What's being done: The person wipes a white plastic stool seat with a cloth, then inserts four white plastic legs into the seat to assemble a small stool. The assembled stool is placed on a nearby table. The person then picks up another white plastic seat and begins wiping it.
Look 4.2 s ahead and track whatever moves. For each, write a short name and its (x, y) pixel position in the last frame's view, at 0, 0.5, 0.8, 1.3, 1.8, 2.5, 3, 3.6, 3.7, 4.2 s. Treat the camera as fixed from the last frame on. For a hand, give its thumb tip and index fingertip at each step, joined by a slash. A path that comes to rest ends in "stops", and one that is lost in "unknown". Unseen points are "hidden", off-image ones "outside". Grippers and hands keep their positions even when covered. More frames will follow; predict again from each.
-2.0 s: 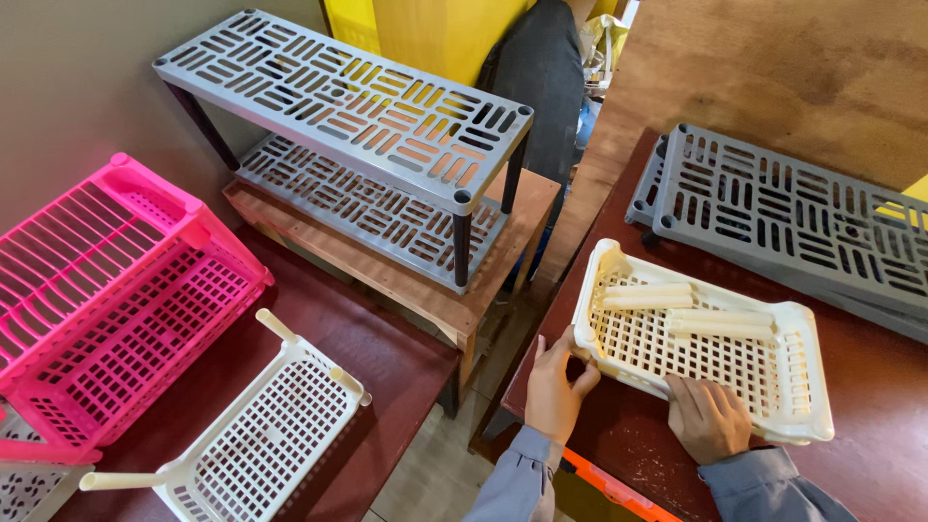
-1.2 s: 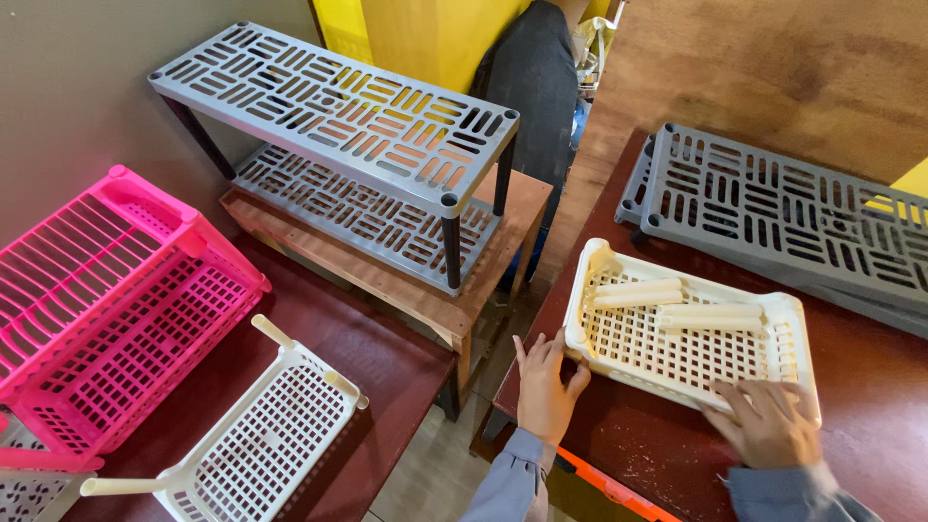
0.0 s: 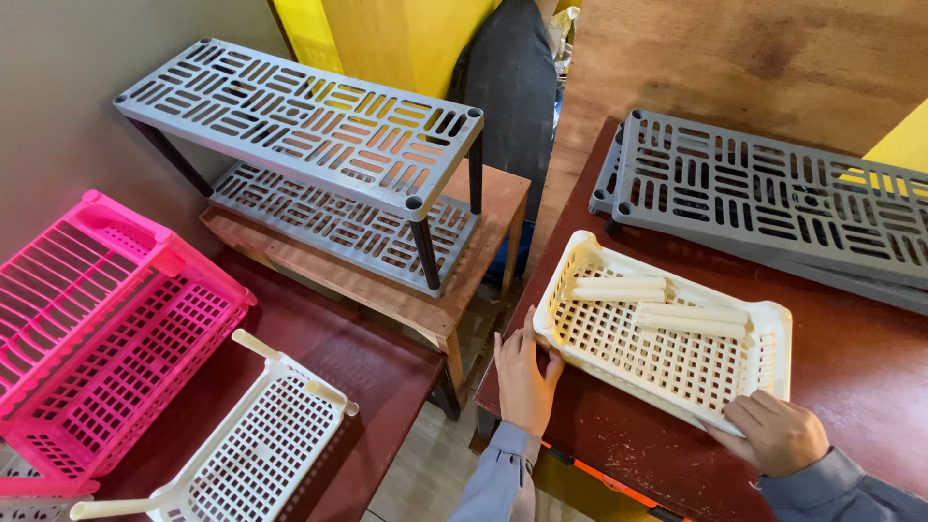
white perforated plastic seat tray with loose legs: (661, 336) (650, 334) (658, 335) (686, 334) (693, 340) (679, 358) (694, 359) (691, 375) (678, 385) (640, 392)
left hand: (553, 353)/(527, 307) (621, 416)/(609, 397) (691, 460)/(683, 423) (745, 470)/(699, 417) (758, 465)/(703, 417) (715, 472)/(647, 429) (689, 471)/(623, 423) (659, 480)/(673, 463) (624, 484)/(642, 471) (572, 490)/(589, 488)
right hand: (710, 430)/(730, 415) (726, 447)/(720, 407) (720, 450)/(724, 421) (722, 443)/(732, 414) (783, 412)/(772, 362) (763, 443)/(760, 423) (771, 445)/(768, 428) (733, 502)/(730, 462) (770, 431)/(788, 409) (734, 368)/(717, 321)

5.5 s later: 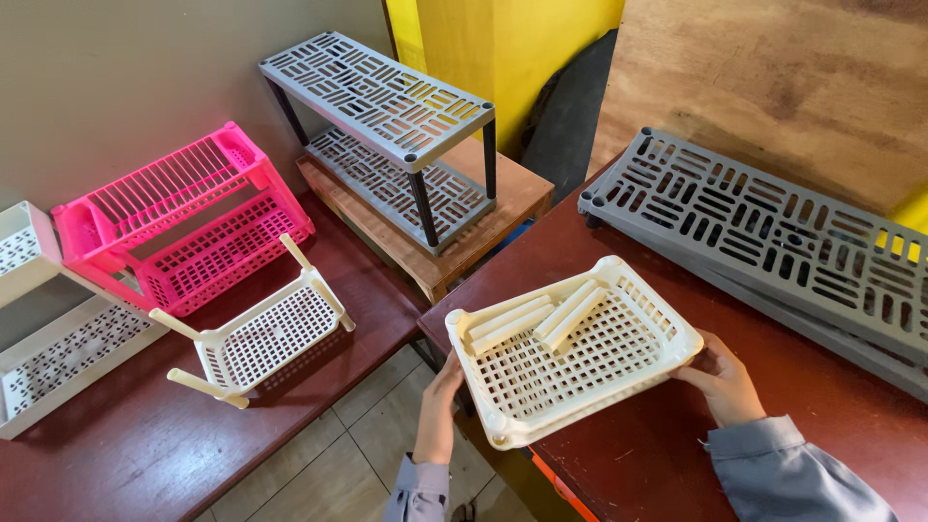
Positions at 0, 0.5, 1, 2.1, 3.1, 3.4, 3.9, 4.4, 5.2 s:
white perforated plastic seat tray with loose legs: (571, 348) (590, 366) (604, 374) (613, 347) (884, 471) (879, 498) (845, 486) stops
empty white perforated plastic seat tray: hidden hidden hidden (590, 433) (577, 391) (552, 344) (568, 331) stops
left hand: (457, 368)/(460, 344) (492, 383)/(488, 342) (503, 381)/(501, 348) (506, 345)/(506, 313) (649, 466)/(645, 417) (586, 398)/(610, 376) (598, 383)/(623, 366) (614, 383)/(622, 367) (617, 383)/(622, 366)
right hand: (677, 372)/(677, 335) (719, 343)/(699, 340) (679, 328)/(693, 321) (725, 305)/(706, 307) outside outside outside outside outside

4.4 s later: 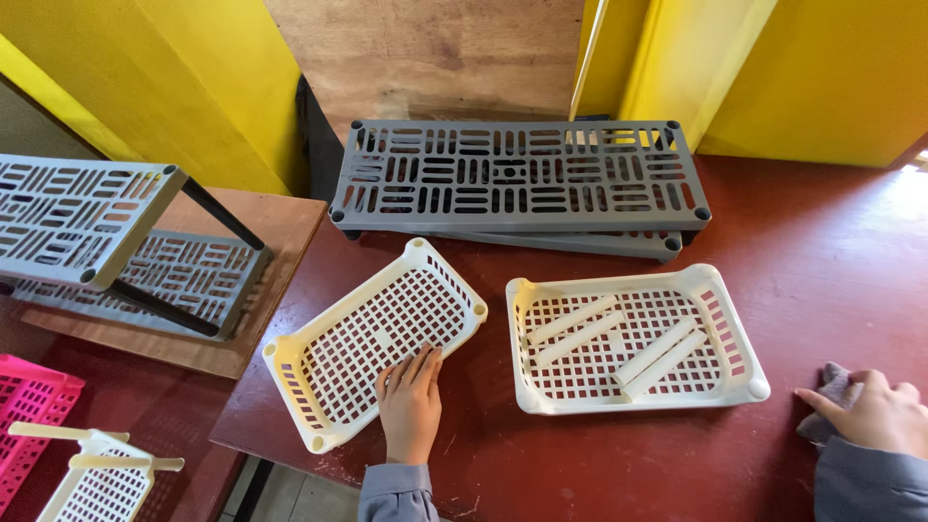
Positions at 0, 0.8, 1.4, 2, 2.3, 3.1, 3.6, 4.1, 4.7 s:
empty white perforated plastic seat tray: (376, 344) (375, 345) (392, 344) (412, 332) (421, 324) (412, 325) stops
gray cloth: (829, 400) (666, 326) (423, 330) (438, 326) (358, 328) (362, 306) (412, 310) (434, 306) (437, 294)
left hand: (435, 370)/(436, 351) (435, 370)/(435, 351) (424, 395)/(425, 377) (326, 336)/(303, 293) (337, 312)/(326, 274) (332, 316)/(325, 279) stops
right hand: (806, 399)/(867, 389) (677, 294)/(693, 265) (393, 357)/(396, 319) (413, 333)/(421, 305) (340, 362)/(351, 332) (374, 336)/(353, 310) (402, 326)/(401, 304) (417, 313)/(426, 287) (433, 295)/(442, 277)

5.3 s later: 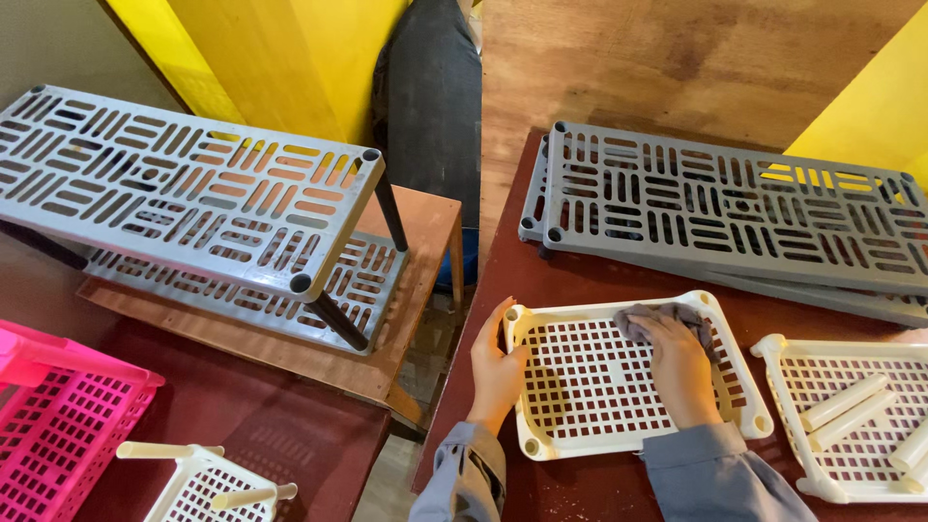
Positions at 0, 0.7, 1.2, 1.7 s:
gray cloth: (666, 328) (661, 338) (609, 347) (578, 353)
right hand: (655, 338)/(637, 318) (644, 351)/(632, 331) (604, 363)/(573, 357) (568, 392)/(545, 376)

